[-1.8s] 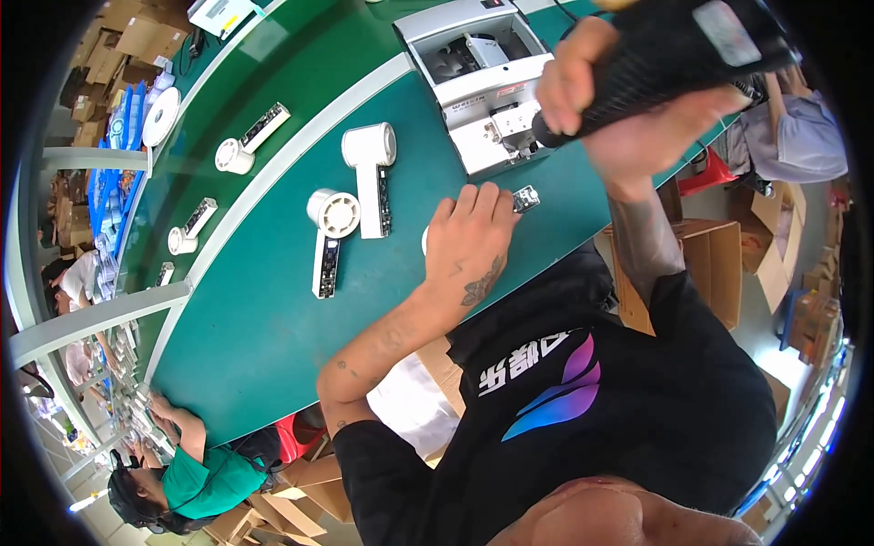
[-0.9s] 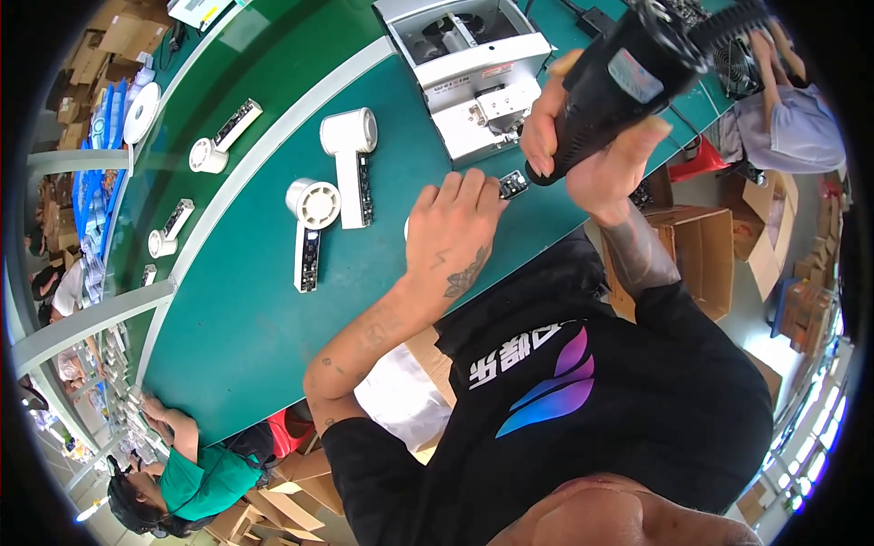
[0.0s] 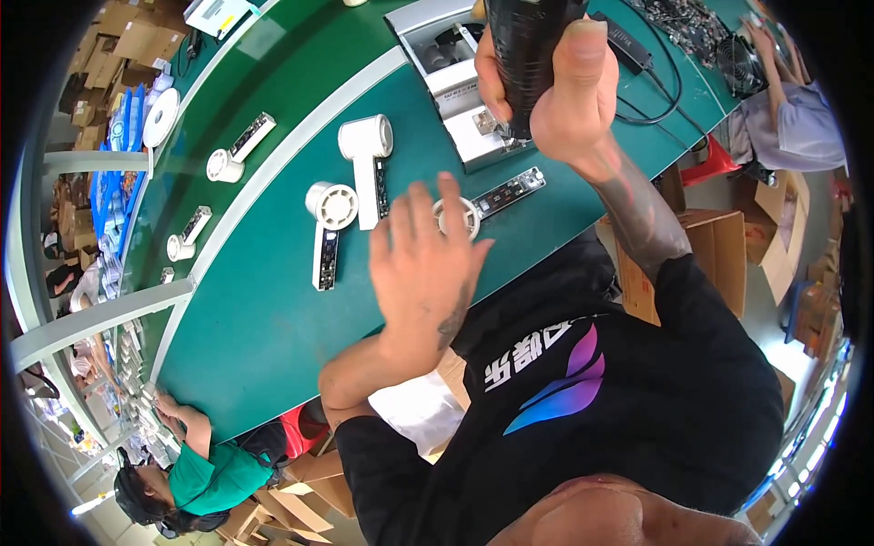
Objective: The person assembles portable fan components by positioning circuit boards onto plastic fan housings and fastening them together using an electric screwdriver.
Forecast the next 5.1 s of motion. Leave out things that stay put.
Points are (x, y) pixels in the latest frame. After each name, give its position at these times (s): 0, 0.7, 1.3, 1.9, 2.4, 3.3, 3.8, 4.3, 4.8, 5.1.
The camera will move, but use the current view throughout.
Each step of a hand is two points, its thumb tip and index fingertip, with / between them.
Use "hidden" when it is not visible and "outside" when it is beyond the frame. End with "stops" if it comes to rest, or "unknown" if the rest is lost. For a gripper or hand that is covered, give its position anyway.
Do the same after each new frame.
black electric screwdriver: (530, 48) (474, 93) (630, 74) (565, 72) (526, 100) (527, 116) (697, 126) (686, 135) (704, 232) (692, 221)
white fan housing with circuit board: (489, 202) (474, 215) (485, 205) (488, 205) (480, 212) (476, 214) (401, 203) (291, 101) (282, 108) (282, 108)
left hand: (482, 236)/(451, 179) (454, 255)/(425, 219) (464, 243)/(439, 201) (467, 245)/(443, 198) (467, 247)/(444, 203) (469, 247)/(444, 214) (378, 243)/(338, 191) (279, 113)/(259, 87) (597, 277)/(585, 244) (615, 307)/(601, 301)
right hand: (685, 186)/(527, 29) (524, 100)/(422, 81) (701, 109)/(512, 69) (647, 96)/(485, 54) (613, 120)/(449, 92) (599, 167)/(456, 132) (752, 124)/(695, 65) (715, 115)/(679, 74) (738, 286)/(717, 234) (699, 268)/(683, 231)

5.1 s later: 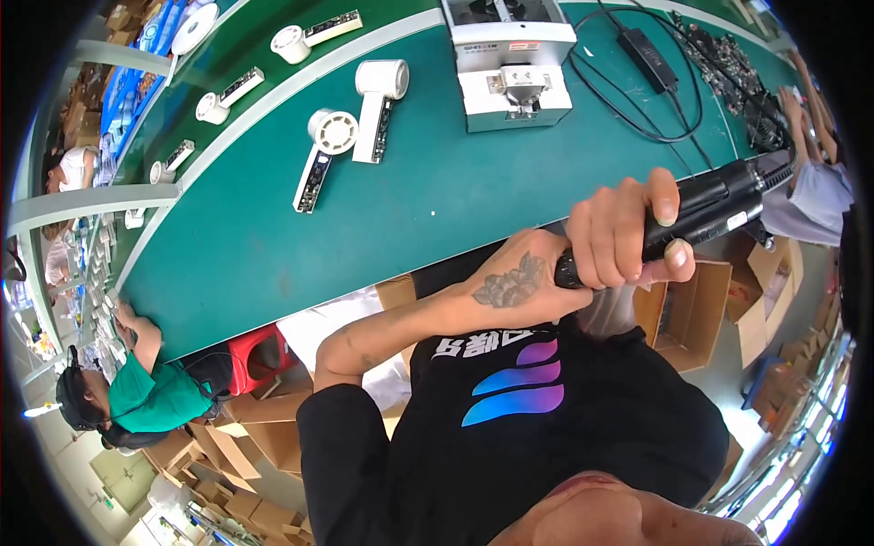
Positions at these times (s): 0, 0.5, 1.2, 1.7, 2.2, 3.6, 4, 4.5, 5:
black electric screwdriver: (676, 221) (665, 198) (672, 177) (630, 157) (653, 141) (611, 55) (611, 58) (612, 68) (542, 15)
white fan housing with circuit board: hidden hidden hidden outside outside (486, 177) stops
left hand: (580, 295)/(567, 287) (597, 259)/(580, 243) (568, 260)/(564, 191) outside outside (464, 187)/(503, 165) stops
right hand: (675, 263)/(664, 213) (675, 226)/(664, 189) (692, 205)/(678, 164) (648, 147)/(621, 138) (689, 138)/(643, 103) (643, 71)/(572, 24) (640, 78)/(571, 31) (612, 108)/(550, 49) outside

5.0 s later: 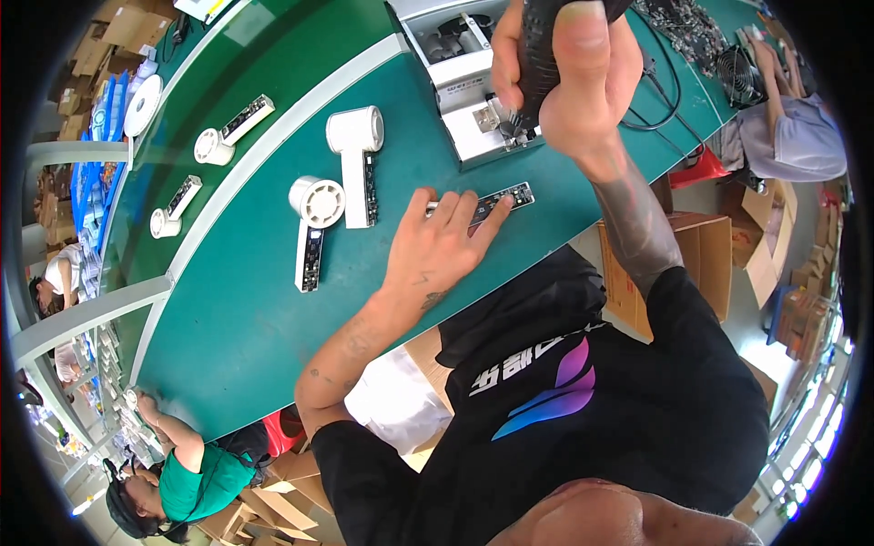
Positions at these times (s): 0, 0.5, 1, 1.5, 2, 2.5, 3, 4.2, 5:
black electric screwdriver: (546, 48) (622, 92) (642, 138) (609, 47) (539, 92) (529, 84) (514, 89) (569, 74) (563, 129)
left hand: (466, 229)/(505, 196) (470, 227)/(504, 199) (469, 229)/(505, 199) (492, 230)/(506, 191) (469, 244)/(430, 194) (470, 245)/(430, 196) (470, 248)/(431, 196) (464, 246)/(429, 198) (470, 250)/(434, 200)
right hand: (580, 11)/outside (668, 134)/(564, 58) (667, 205)/(573, 106) (653, 65)/outside (570, 120)/(467, 53) (577, 133)/(456, 56) (540, 122)/(450, 68) (620, 79)/(489, 37) (618, 217)/(461, 98)

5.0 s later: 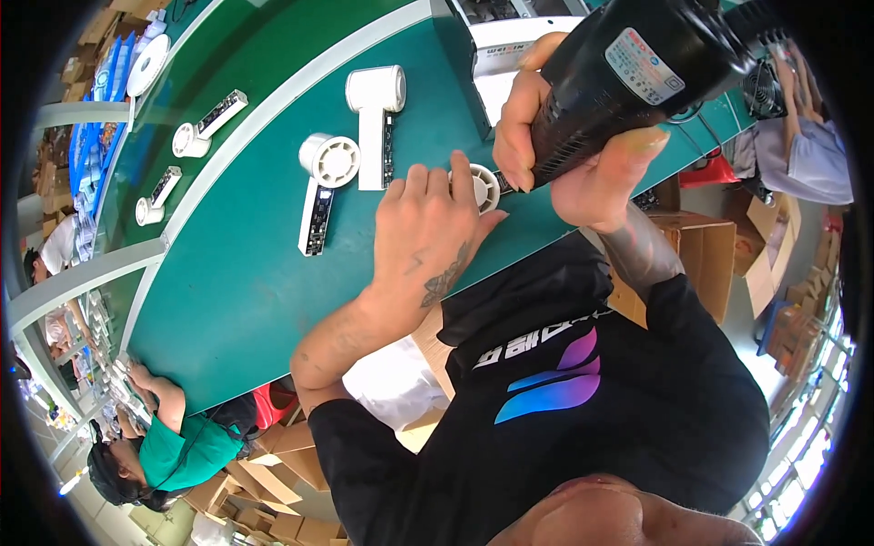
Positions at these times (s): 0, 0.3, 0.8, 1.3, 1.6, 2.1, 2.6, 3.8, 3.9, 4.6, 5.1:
black electric screwdriver: (621, 85) (632, 84) (631, 90) (637, 101) (632, 118) (670, 119) (623, 128) (616, 130) (616, 129) (745, 77) (654, 42)
white fan housing with circuit board: (496, 186) (495, 183) (495, 186) (499, 186) (495, 187) (505, 194) (284, 20) (254, 55) stops
white fan housing with circuit board: hidden hidden hidden hidden hidden hidden outside outside outside (528, 177) (520, 173)
left hand: (489, 222)/(456, 167) (490, 220)/(456, 164) (491, 221)/(458, 165) (495, 220)/(463, 160) (494, 221)/(461, 164) (474, 226)/(447, 169) (263, 80)/(231, 61) outside outside (476, 199)/(495, 167) (499, 190)/(501, 165)
right hand: (682, 166)/(509, 51) (689, 164)/(511, 51) (686, 177)/(513, 59) (690, 187)/(517, 64) (669, 219)/(516, 83) (721, 167)/(610, 81) (658, 111)/(614, 92) (647, 110)/(599, 93) (647, 110)/(600, 91) (790, 162)/outside (682, 77)/(596, 16)

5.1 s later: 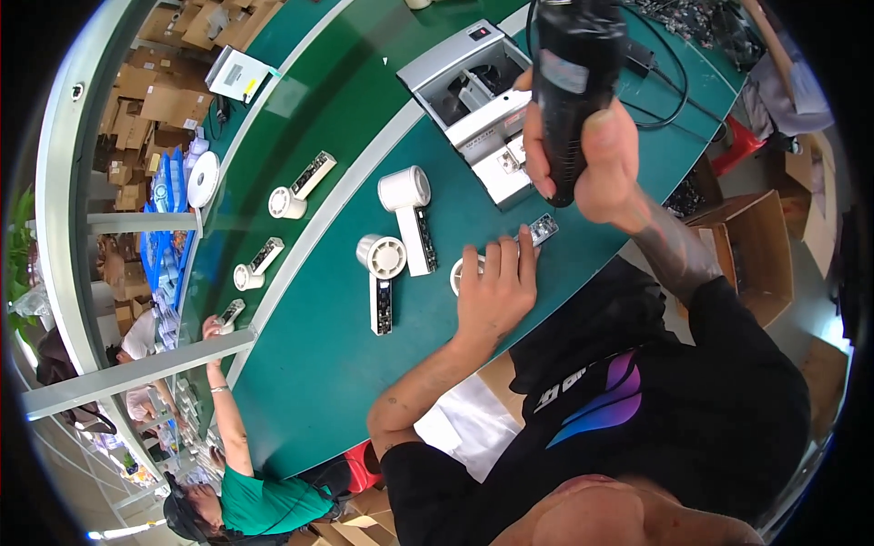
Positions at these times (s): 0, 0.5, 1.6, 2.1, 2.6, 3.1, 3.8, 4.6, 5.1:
black electric screwdriver: (571, 89) (575, 105) (661, 83) (530, 77) (586, 110) (606, 125) (677, 96) (517, 131) (504, 153)
white fan housing with circuit board: (526, 239) (525, 241) (521, 245) (524, 243) (523, 244) (520, 244) (526, 241) (513, 253) (510, 256)
left hand: (527, 251)/(522, 229) (531, 252)/(521, 229) (532, 254)/(521, 230) (532, 253)/(520, 230) (532, 254)/(522, 232) (528, 251)/(520, 232) (531, 251)/(525, 226) (509, 286)/(475, 244) (508, 290)/(474, 245)
right hand: (598, 115)/(523, 86) (601, 127)/(524, 107) (749, 135)/(570, 65) (572, 99)/(483, 78) (623, 131)/(531, 116) (653, 164)/(543, 122) (748, 129)/(605, 85) (577, 174)/(458, 131) (544, 195)/(444, 148)

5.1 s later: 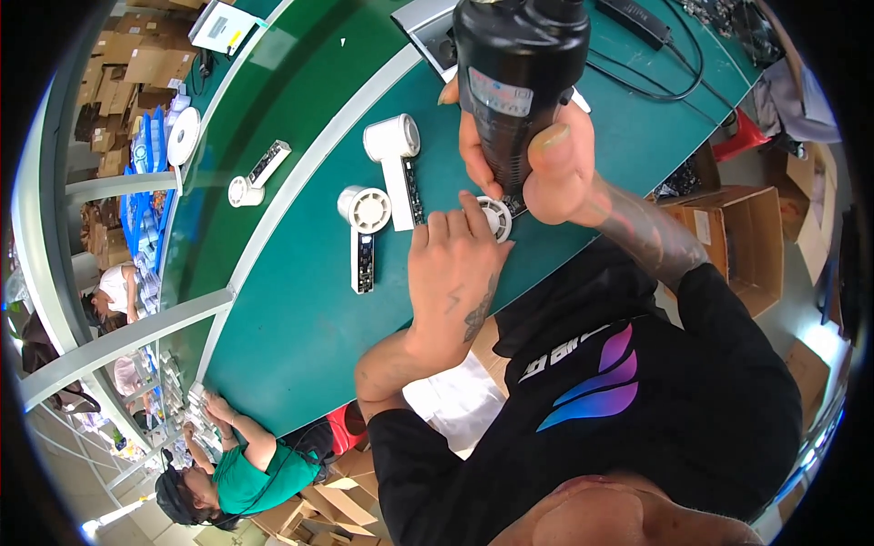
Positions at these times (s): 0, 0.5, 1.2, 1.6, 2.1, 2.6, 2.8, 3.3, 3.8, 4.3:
black electric screwdriver: (512, 96) (528, 70) (513, 97) (680, 44) (531, 34) (565, 98) (562, 98) (573, 155) (690, 112) (627, 124)
white fan housing with circuit board: (505, 214) (511, 209) (508, 215) (524, 202) (519, 202) (511, 211) (511, 211) (502, 215) (352, 173) (314, 96)
left hand: (499, 251)/(465, 201) (501, 247)/(468, 202) (501, 245)/(472, 221) (499, 247)/(466, 206) (499, 248)/(467, 203) (501, 246)/(471, 204) (501, 246)/(471, 205) (501, 247)/(469, 203) (357, 221)/(318, 187) (331, 50)/(328, 25)
right hand: (560, 145)/(441, 89) (584, 62)/(465, 53) (512, 152)/(438, 96) (766, 58)/outside (593, 30)/(487, 26) (639, 156)/(480, 86) (629, 148)/(482, 90) (594, 245)/(484, 170) (738, 103)/(669, 52) (654, 99)/(608, 105)

